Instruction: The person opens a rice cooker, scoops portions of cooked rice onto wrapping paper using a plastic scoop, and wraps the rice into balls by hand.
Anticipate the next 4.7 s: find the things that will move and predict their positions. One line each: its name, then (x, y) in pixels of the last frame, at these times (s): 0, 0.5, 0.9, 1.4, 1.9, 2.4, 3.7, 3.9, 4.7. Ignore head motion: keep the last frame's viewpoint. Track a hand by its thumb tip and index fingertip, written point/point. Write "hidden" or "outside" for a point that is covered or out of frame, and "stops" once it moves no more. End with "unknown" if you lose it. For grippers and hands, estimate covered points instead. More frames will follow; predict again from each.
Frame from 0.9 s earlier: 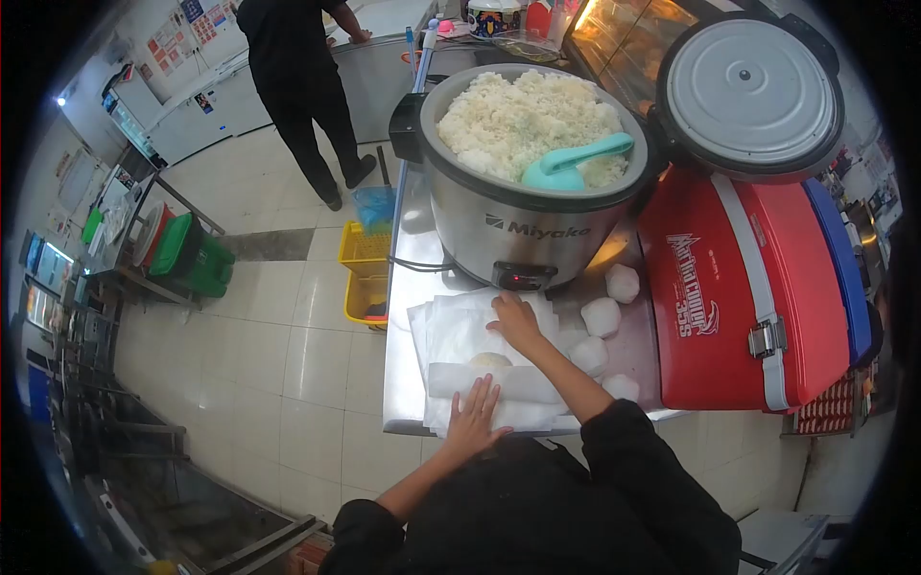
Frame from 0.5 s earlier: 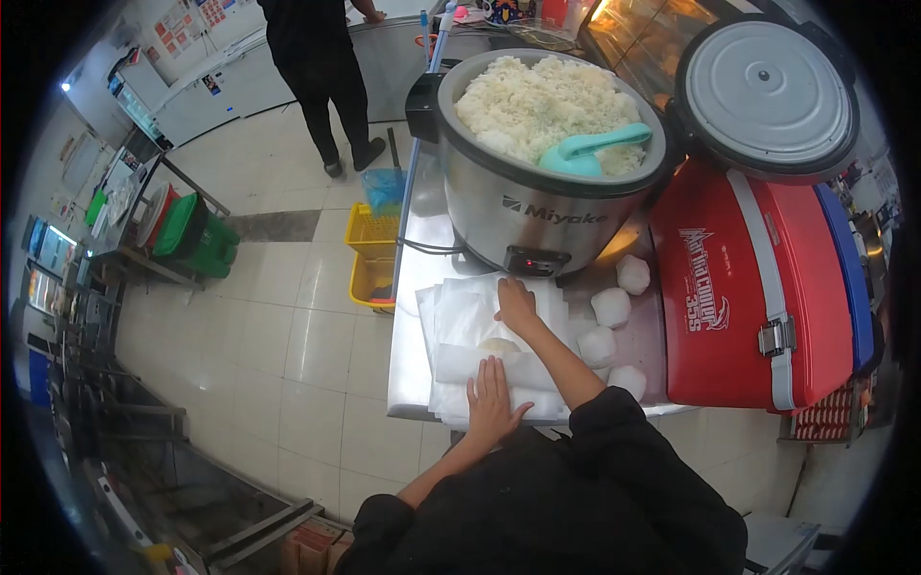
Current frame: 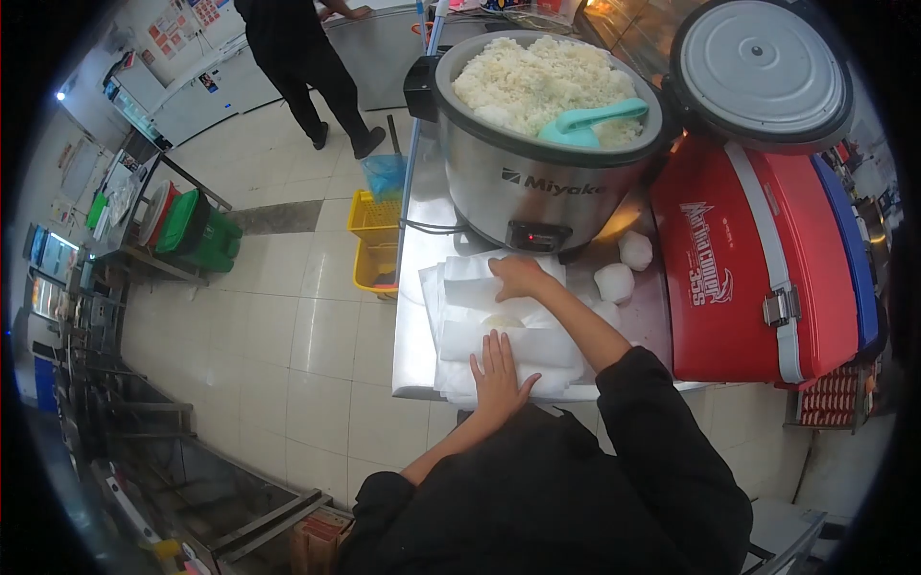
rice portion in white wrapping paper: (501, 326) (504, 323) (501, 336) (507, 345) (517, 342) (518, 344) (507, 330) (505, 330) (512, 335)
left hand: (538, 375)/(503, 336) (539, 372)/(504, 334) (527, 380)/(507, 349) (474, 388)/(467, 370) (516, 390)/(509, 340) (510, 383)/(508, 342) (482, 341)/(479, 336) (476, 331)/(467, 308) (488, 348)/(489, 318)
right hand: (502, 296)/(497, 277) (512, 312)/(499, 305) (507, 352)/(500, 341) (487, 385)/(496, 352) (578, 337)/(577, 325) (526, 365)/(533, 349) (532, 342)/(535, 337) (534, 333)/(544, 321) (533, 343)/(533, 323)

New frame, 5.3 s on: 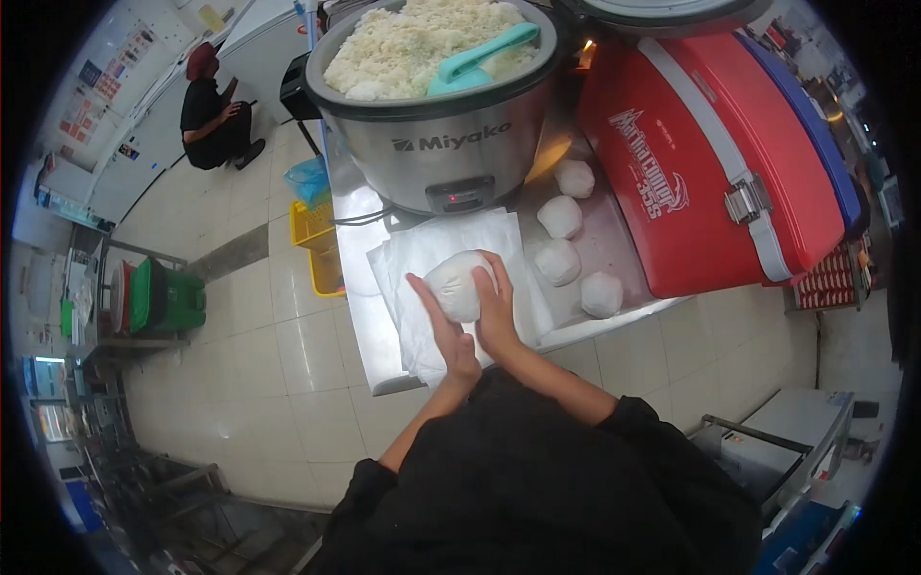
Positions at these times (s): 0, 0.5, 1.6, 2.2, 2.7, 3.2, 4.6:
rice portion in white wrapping paper: (459, 286) (485, 311) (472, 290) (551, 188) (561, 172) (557, 172) hidden
paper-wrapped rice ball: (576, 178) hidden (567, 145) (564, 140) (564, 140) (564, 140) hidden
paper-wrapped rice ball: (560, 217) (560, 217) (560, 217) (590, 167) (590, 168) (590, 168) hidden
paper-wrapped rice ball: (557, 262) (557, 262) (557, 262) (557, 262) (557, 262) (542, 245) (519, 210)
paper-wrapped rice ball: (602, 295) (602, 295) (602, 295) (602, 295) (601, 293) (584, 253) hidden
left hand: (463, 336)/(415, 278) (490, 315)/(473, 297) (462, 291)/(460, 295) (554, 179)/(540, 193) (568, 200)/(537, 183) (542, 256)/(555, 219) (455, 270)/(425, 256)
right hand: (471, 269)/(466, 262) (504, 320)/(497, 273) (562, 191)/(562, 162) (592, 193)/(590, 174) (593, 301)/(611, 271) (582, 262)/(594, 224) (711, 436)/(710, 427)

